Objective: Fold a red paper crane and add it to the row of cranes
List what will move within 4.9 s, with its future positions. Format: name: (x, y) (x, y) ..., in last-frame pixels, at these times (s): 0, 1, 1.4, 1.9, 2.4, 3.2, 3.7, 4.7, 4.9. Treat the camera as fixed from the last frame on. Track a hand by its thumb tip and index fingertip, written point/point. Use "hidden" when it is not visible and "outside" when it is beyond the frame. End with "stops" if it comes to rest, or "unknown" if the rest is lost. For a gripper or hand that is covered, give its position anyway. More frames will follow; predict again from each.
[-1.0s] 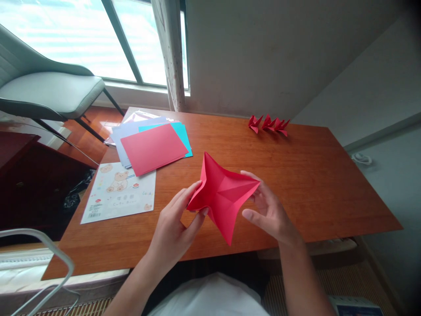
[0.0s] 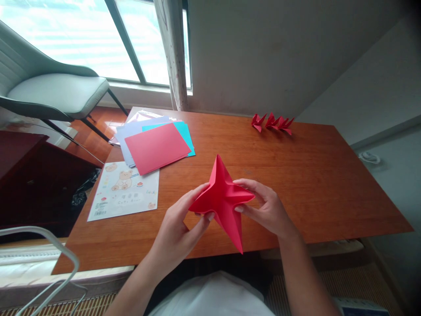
left hand: (210, 214)/(210, 187) (212, 216)/(211, 189) (207, 216)/(203, 187) (198, 211)/(201, 193) (200, 204)/(201, 192) (209, 211)/(207, 203) (209, 209)/(208, 188) (210, 210)/(210, 194) (209, 208)/(204, 194)
right hand: (234, 207)/(233, 185) (238, 210)/(233, 185) (237, 208)/(233, 185) (235, 208)/(232, 183) (232, 207)/(228, 185) (227, 205)/(224, 189) (225, 204)/(223, 185) (223, 204)/(223, 194) (223, 204)/(225, 193)

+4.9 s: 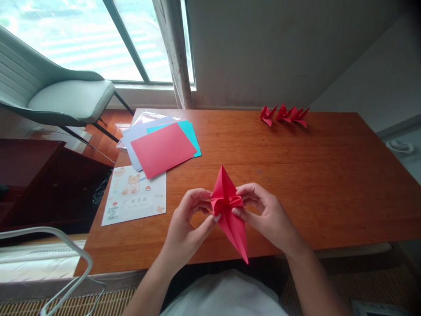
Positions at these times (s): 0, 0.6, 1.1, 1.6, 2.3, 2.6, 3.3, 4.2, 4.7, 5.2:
red origami paper: (226, 208) (227, 211) (228, 212) (231, 209) (225, 201) (225, 199) (225, 202) (222, 195) (223, 199) (220, 196)
left hand: (218, 214)/(212, 199) (219, 211)/(212, 210) (222, 210)/(217, 213) (215, 217)/(223, 202) (218, 220)/(223, 212) (216, 215)/(219, 208) (225, 220)/(232, 213) (221, 208)/(216, 192) stops
right hand: (232, 210)/(235, 197) (230, 210)/(233, 196) (225, 208)/(223, 190) (227, 202)/(224, 196) (231, 199)/(222, 193) (236, 196)/(228, 188) (234, 201)/(230, 196) (226, 208)/(227, 206) (230, 208)/(230, 198) (236, 209)/(229, 204)

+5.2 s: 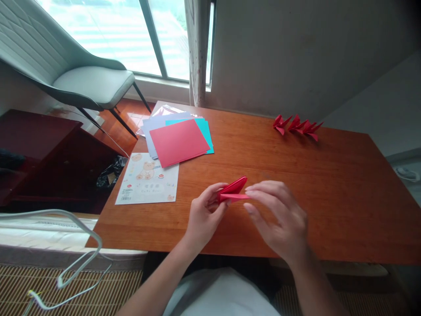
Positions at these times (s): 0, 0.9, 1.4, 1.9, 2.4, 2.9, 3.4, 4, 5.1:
red origami paper: (232, 190) (225, 194) (224, 194) (230, 189) (231, 188) (230, 189) (222, 182) (220, 179) (240, 202)
left hand: (231, 202)/(227, 187) (228, 203)/(231, 186) (229, 202)/(229, 185) (226, 201)/(225, 183) (227, 202)/(227, 185) (228, 198)/(225, 184) (218, 189)/(218, 179) (218, 189)/(216, 177) (228, 206)/(233, 194)
right hand: (248, 205)/(244, 197) (229, 197)/(229, 202) (231, 197)/(227, 199) (240, 198)/(234, 193) (232, 201)/(227, 203) (249, 190)/(241, 187) (240, 195)/(239, 182) (224, 193)/(222, 198) (258, 194)/(251, 188)

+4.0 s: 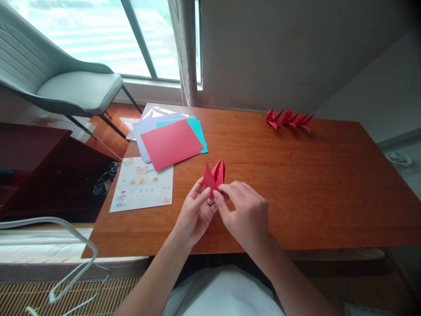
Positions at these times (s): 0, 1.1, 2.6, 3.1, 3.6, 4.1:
red origami paper: (214, 178) (235, 200) (238, 196) (239, 197) (239, 200) (241, 217)
left hand: (213, 189)/(210, 176) (224, 205)/(228, 193) (224, 208)/(236, 205) (228, 211)/(239, 207) (227, 205)/(229, 203) (230, 210)/(232, 206)
right hand: (219, 192)/(218, 197) (252, 190)/(245, 185) (262, 195)/(249, 196) (247, 205)/(238, 209) (255, 187)/(249, 184) (240, 205)/(233, 205)

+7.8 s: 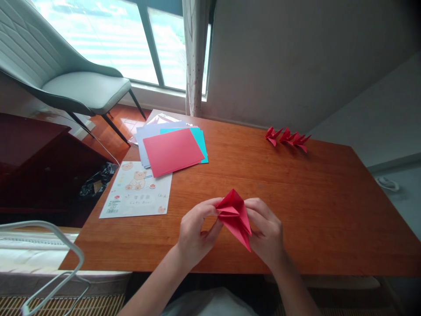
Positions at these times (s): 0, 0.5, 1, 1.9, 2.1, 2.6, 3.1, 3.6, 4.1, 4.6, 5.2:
red origami paper: (234, 216) (232, 211) (230, 205) (226, 200) (228, 200) (232, 206) (233, 210) (235, 212) (229, 202) (228, 200) (224, 193)
left hand: (222, 218)/(221, 213) (222, 217)/(228, 211) (221, 217)/(224, 213) (228, 212)/(230, 212) (233, 213)/(231, 213) (234, 214)/(233, 220) (236, 215)/(234, 221) (237, 216)/(236, 221) (235, 212)/(233, 214) (226, 203)/(229, 212) (218, 198)/(220, 211)
right hand: (241, 216)/(233, 217) (237, 218)/(231, 216) (236, 217)/(232, 212) (236, 209)/(240, 208) (232, 208)/(230, 209) (226, 205)/(225, 208) (231, 193)/(231, 199) (236, 193)/(235, 197) (233, 194)/(229, 190) (229, 198)/(227, 205) (221, 205)/(222, 208)

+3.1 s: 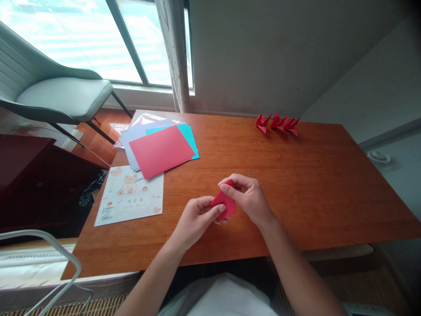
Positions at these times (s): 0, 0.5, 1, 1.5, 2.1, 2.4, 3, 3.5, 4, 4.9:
red origami paper: (225, 202) (227, 204) (221, 195) (219, 193) (215, 187) (213, 190) (210, 204) (210, 210) (218, 194) (218, 190)
left hand: (228, 207)/(228, 213) (229, 208)/(230, 213) (227, 204)/(226, 206) (218, 197)/(222, 204) (209, 193)/(212, 205) (216, 197)/(219, 199) (210, 193)/(211, 197) (205, 193)/(207, 198) (222, 203)/(219, 207) (219, 198)/(221, 197)
right hand: (221, 187)/(222, 192) (226, 185)/(226, 189) (223, 187)/(220, 184) (220, 192)/(220, 198) (213, 199)/(215, 202) (212, 203)/(213, 202) (217, 204)/(218, 210) (217, 210)/(220, 217) (225, 197)/(226, 200) (231, 196)/(228, 189)

